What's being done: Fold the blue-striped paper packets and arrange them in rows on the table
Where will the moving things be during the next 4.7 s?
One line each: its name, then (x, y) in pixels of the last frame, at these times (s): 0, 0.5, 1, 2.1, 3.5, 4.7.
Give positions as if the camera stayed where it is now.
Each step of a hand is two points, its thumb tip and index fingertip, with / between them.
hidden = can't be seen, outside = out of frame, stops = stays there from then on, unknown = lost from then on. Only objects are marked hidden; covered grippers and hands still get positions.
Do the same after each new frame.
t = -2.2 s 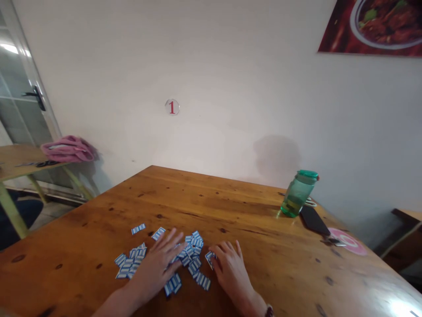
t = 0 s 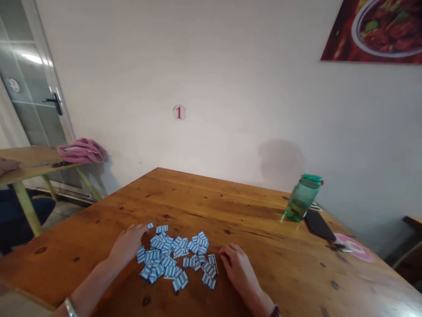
pile of blue-striped paper packets: (170, 257) (174, 257) (173, 256) (166, 252) (164, 252) (158, 254)
left hand: (137, 235)/(148, 234) (162, 244)/(168, 243) (186, 256)/(194, 259) (198, 248)/(205, 252) (183, 256)/(189, 256) (188, 223)/(190, 225)
right hand: (225, 254)/(219, 258) (221, 258)/(215, 262) (220, 256)/(212, 254) (226, 253)/(215, 252) (220, 262)/(210, 268) (216, 245)/(213, 248)

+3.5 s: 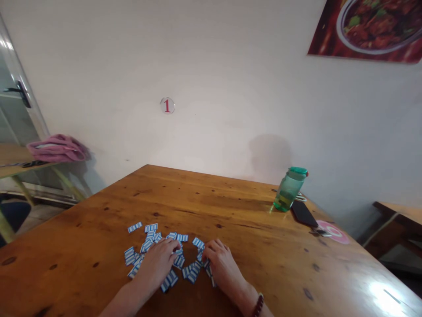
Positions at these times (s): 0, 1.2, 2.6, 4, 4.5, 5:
small stack of blue-striped paper packets: (198, 243) (197, 243) (199, 227) (184, 228) stops
left hand: (173, 254)/(180, 254) (178, 220)/(180, 222) (197, 231)/(198, 231) (185, 227)/(188, 225) (177, 221)/(188, 222) (181, 223)/(188, 222)
right hand: (210, 257)/(201, 263) (206, 241)/(204, 243) (204, 229)/(202, 234) (204, 257)/(195, 257) (198, 270)/(191, 270) (200, 272)/(193, 272)

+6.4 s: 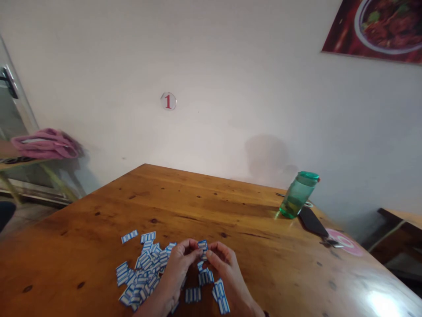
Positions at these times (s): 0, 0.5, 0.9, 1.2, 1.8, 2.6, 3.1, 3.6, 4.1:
small stack of blue-striped paper packets: (202, 247) (199, 245) (193, 240) (194, 240) (196, 243) (205, 248) (206, 246) (206, 248) (189, 236)
blue-striped paper packet: (206, 277) (206, 277) (204, 277) (206, 269) (209, 250) (208, 249) hidden hidden hidden
left hand: (206, 250)/(201, 252) (200, 247)/(198, 244) (195, 239)/(193, 235) (196, 240)/(195, 238) (200, 243)/(199, 241) (208, 248)/(207, 248) (210, 251)/(207, 248) (211, 252)/(208, 249) (191, 237)/(185, 235)
right hand: (205, 250)/(204, 253) (209, 251)/(208, 251) (214, 276)/(208, 273) (214, 274)/(206, 273) (210, 248)/(212, 250) (210, 248)/(215, 257) (210, 249)/(215, 258) (208, 249)/(214, 258) (196, 298)/(193, 290)

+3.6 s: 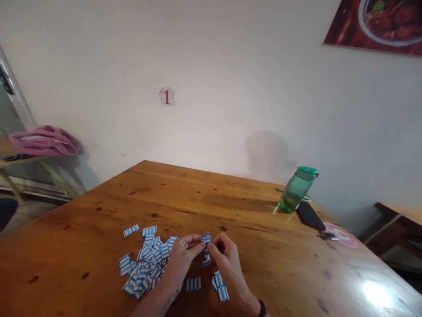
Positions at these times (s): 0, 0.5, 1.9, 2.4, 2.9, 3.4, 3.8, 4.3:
small stack of blue-striped paper packets: (206, 240) (189, 229) (205, 241) stops
blue-striped paper packet: (193, 284) (193, 285) (207, 246) hidden hidden hidden hidden hidden
left hand: (210, 244)/(208, 242) (191, 230)/(185, 228) (210, 242)/(207, 243) (210, 243)/(205, 246) (208, 241)/(207, 244) (207, 241)/(206, 245) (209, 241)/(206, 245) (210, 241)/(211, 243)
right hand: (208, 242)/(213, 250) (196, 287)/(194, 280) (210, 240)/(214, 247) (207, 239)/(209, 248) (209, 237)/(208, 244) stops

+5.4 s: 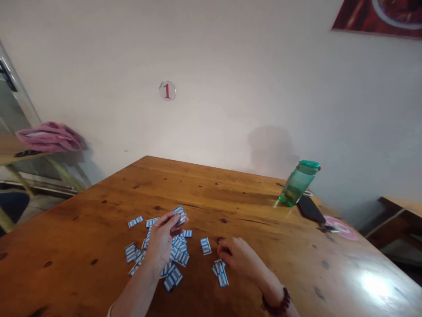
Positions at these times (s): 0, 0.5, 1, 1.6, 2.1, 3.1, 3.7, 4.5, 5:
small stack of blue-striped paper packets: (180, 215) (172, 212) (174, 213) (175, 214) (198, 228) (207, 235) stops
blue-striped paper packet: (187, 233) (187, 233) (190, 242) (191, 240) (215, 231) (210, 237) hidden hidden hidden
left hand: (182, 215)/(176, 214) (173, 213)/(168, 212) (174, 214)/(169, 214) (177, 215)/(171, 214) (201, 227)/(199, 230) (212, 234)/(211, 237) (212, 233)/(211, 238) stops
right hand: (225, 253)/(219, 262) (208, 251)/(193, 244) (204, 247)/(187, 243) (197, 240)/(188, 237) (217, 227)/(213, 228) (215, 235)/(216, 238) stops

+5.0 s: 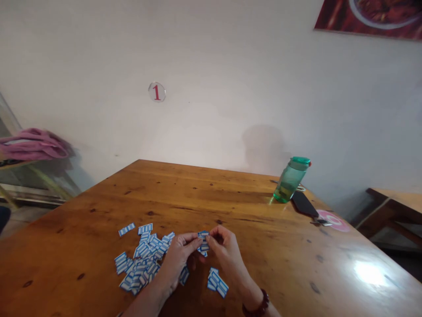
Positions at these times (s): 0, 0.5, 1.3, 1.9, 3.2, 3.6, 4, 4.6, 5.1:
small stack of blue-striped paper packets: (203, 240) (202, 237) (200, 236) (203, 236) (203, 237) (199, 234) (203, 237) (215, 228) (205, 241)
left hand: (207, 237)/(209, 243) (205, 236)/(204, 242) (201, 234)/(198, 243) (205, 236)/(203, 243) (206, 236)/(207, 242) (203, 233)/(204, 241) (204, 236)/(201, 238) (204, 252)/(215, 250) (189, 243)/(196, 229)
right hand: (207, 237)/(208, 242) (205, 236)/(207, 243) (209, 234)/(204, 237) (206, 235)/(205, 241) (206, 236)/(207, 235) (203, 236)/(206, 239) (206, 239)/(206, 243) (216, 228)/(217, 233) (212, 241)/(206, 243)

